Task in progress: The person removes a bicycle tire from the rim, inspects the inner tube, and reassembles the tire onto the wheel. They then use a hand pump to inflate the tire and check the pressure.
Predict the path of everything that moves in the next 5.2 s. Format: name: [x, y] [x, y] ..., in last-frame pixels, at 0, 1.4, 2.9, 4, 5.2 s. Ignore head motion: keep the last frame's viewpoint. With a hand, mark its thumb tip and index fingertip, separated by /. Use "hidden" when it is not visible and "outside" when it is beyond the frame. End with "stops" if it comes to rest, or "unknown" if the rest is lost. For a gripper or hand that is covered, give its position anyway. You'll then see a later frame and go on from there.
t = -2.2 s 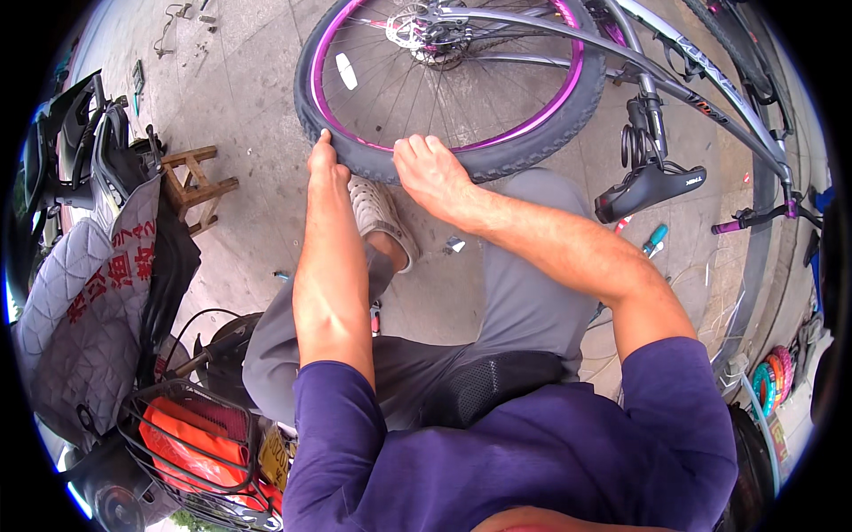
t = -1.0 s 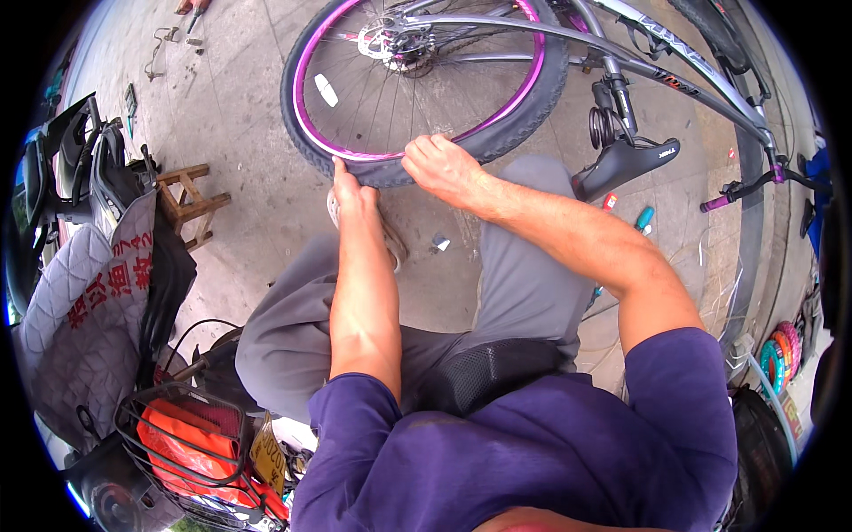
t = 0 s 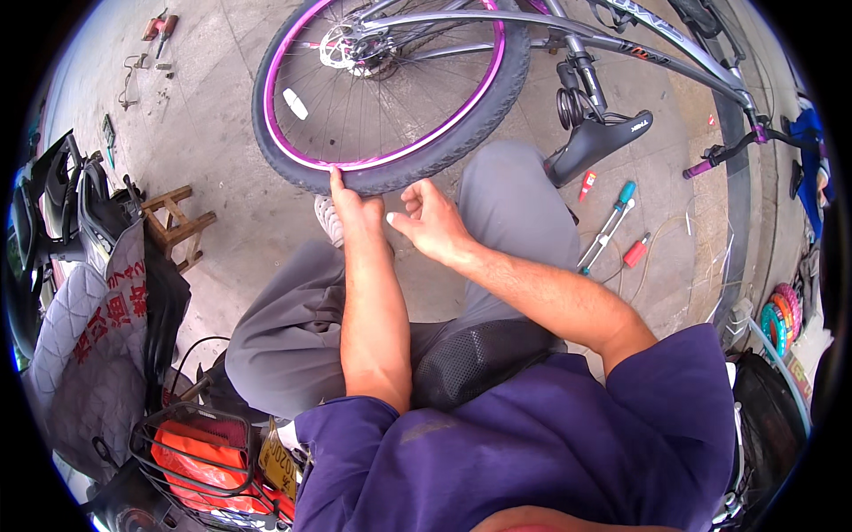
grey bicycle with purple rims: [522, 29] [534, 22] [523, 28] [525, 24] [536, 11]
left hand: [328, 168]/[348, 160] [381, 163]/[410, 161] [315, 174]/[350, 169] [343, 170]/[369, 164] [267, 366]/[274, 362]
right hand: [397, 211]/[409, 193] [506, 60]/[543, 61] [613, 124]/[639, 131] [609, 126]/[638, 134] [415, 213]/[429, 202]

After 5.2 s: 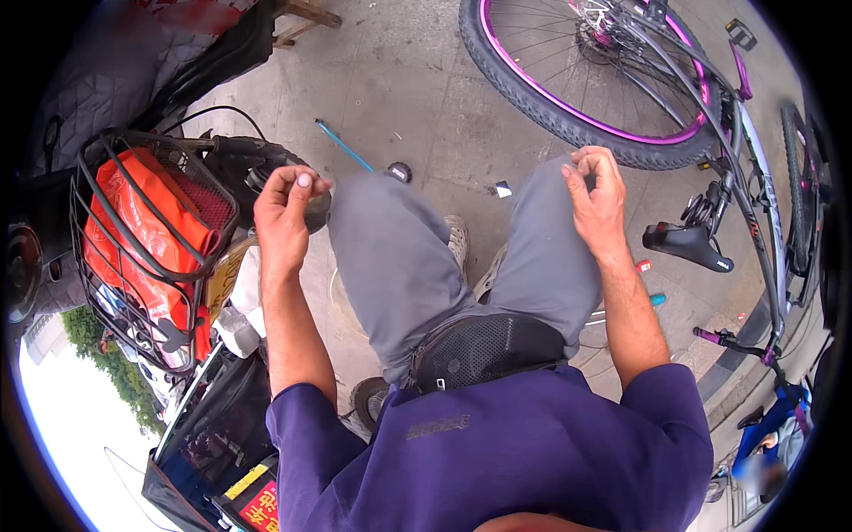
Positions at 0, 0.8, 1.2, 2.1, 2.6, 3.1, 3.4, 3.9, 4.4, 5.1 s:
grey bicycle with purple rims: [706, 113] [706, 113] [706, 113] [706, 113] [706, 113] [716, 130] [716, 126] [717, 131] [712, 135] [718, 142]
tire inflator with gauge, red grip and blue hose: [397, 176] [401, 193] [464, 117] [604, 115] [677, 126] [667, 135] [667, 136] [664, 136] [647, 126] [643, 113]
left hand: [311, 175]/[319, 177] [408, 199]/[394, 190] [477, 102]/[479, 86] [621, 223]/[638, 210] [469, 54]/[466, 61] [500, 74]/[507, 83] [499, 79]/[502, 81] [497, 80]/[500, 81] [494, 67]/[505, 74] [497, 54]/[509, 62]
right hand: [569, 169]/[584, 171] [539, 167]/[551, 156] [405, 68]/outside [589, 32]/[588, 22] [665, 6]/outside [517, 43]/[526, 50] [523, 53]/[530, 61] [527, 63]/[529, 66] [537, 56]/[552, 45] [629, 121]/[672, 159]

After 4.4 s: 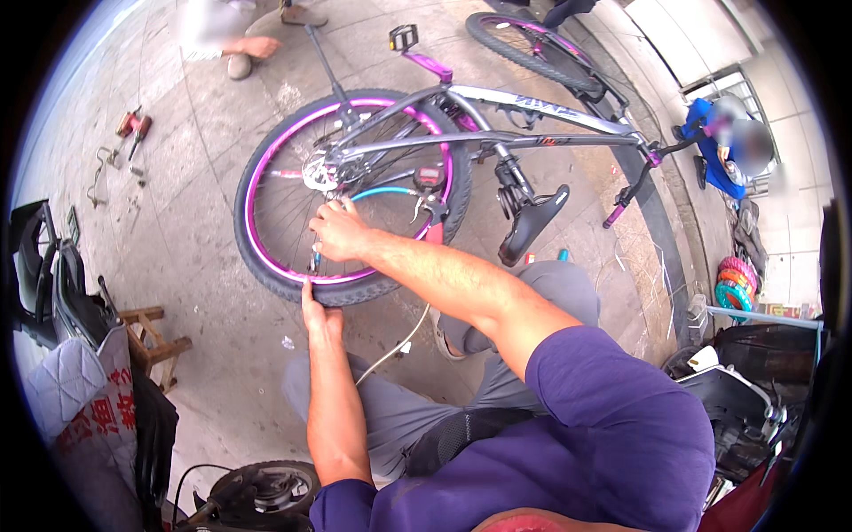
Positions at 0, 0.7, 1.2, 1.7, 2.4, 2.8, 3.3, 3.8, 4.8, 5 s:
tire inflator with gauge, red grip and blue hose: [427, 197] [422, 193] [420, 195] [424, 192] [397, 177] [401, 180] [420, 186] [411, 182] [418, 184] [418, 185]
left hand: [307, 280]/[318, 275] [299, 265]/[312, 261] [297, 265]/[310, 261] [301, 264]/[313, 261] [289, 267]/[306, 264] [295, 265]/[308, 264] [288, 265]/[298, 266] [286, 267]/[297, 265] [306, 270]/[313, 269] [306, 270]/[312, 270]
right hand: [322, 247]/[323, 226] [414, 214]/[463, 195] [415, 211]/[463, 193] [414, 213]/[444, 191] [390, 189]/[387, 191] [396, 190]/[391, 189] [409, 194]/[400, 194] [401, 189]/[392, 191] [411, 188]/[397, 196] [411, 189]/[396, 198]

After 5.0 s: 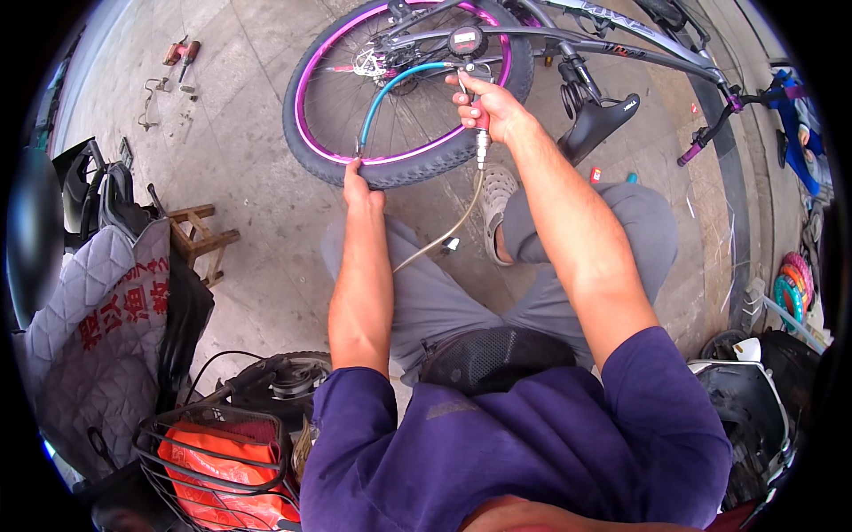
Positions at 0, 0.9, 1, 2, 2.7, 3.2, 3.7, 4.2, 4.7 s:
left hand: [355, 159]/[361, 159] [336, 162]/[353, 153] [335, 161]/[353, 153] [333, 163]/[352, 157] [326, 164]/[318, 171] [359, 143]/[351, 143] stops
right hand: [461, 74]/[446, 83] [464, 75]/[447, 84] [464, 75]/[447, 86] [459, 77]/[445, 90] [456, 83]/[440, 92] [453, 99]/[438, 101] [454, 92]/[445, 105] [455, 90]/[448, 105] [455, 88]/[442, 99]

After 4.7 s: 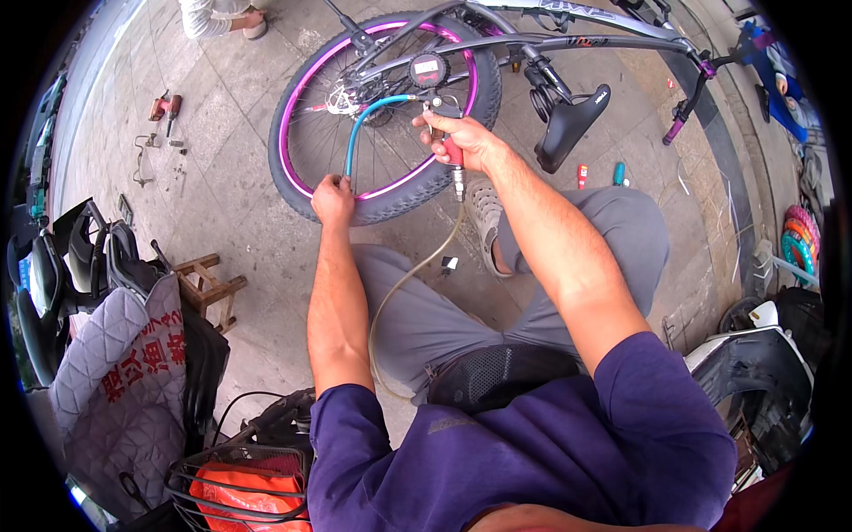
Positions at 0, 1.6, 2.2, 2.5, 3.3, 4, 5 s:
right hand: [425, 113]/[416, 126] [435, 106]/[425, 117] [439, 104]/[425, 111] [439, 104]/[423, 115] [424, 112]/[413, 122] stops

